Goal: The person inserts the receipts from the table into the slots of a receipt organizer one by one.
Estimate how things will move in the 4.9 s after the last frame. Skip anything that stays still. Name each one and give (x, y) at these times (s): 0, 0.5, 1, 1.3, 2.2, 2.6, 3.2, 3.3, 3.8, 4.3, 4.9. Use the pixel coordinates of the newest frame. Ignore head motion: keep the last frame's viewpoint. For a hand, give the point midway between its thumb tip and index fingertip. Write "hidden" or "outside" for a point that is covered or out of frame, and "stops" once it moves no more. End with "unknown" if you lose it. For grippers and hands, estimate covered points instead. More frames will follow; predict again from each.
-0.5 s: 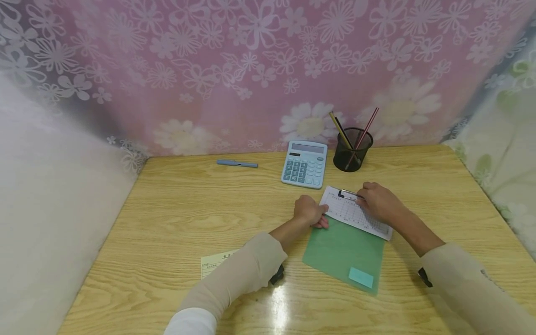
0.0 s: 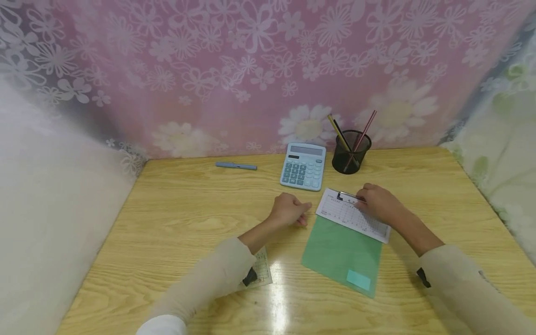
yellow paper receipt: (260, 270) (260, 270) (260, 270) (260, 270) (227, 277) (225, 273) (230, 262) (229, 260) (231, 251) (267, 231) (331, 223)
left hand: (313, 210) (245, 218) (211, 244) (211, 260) (213, 274) (212, 264) (217, 258) (215, 255) (221, 239) (253, 211) (310, 208)

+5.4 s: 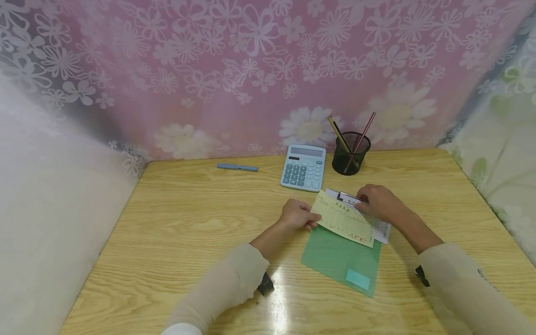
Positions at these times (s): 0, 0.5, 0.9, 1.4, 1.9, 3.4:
yellow paper receipt: (343, 219) (351, 221) (352, 220) (352, 217) (355, 215) hidden

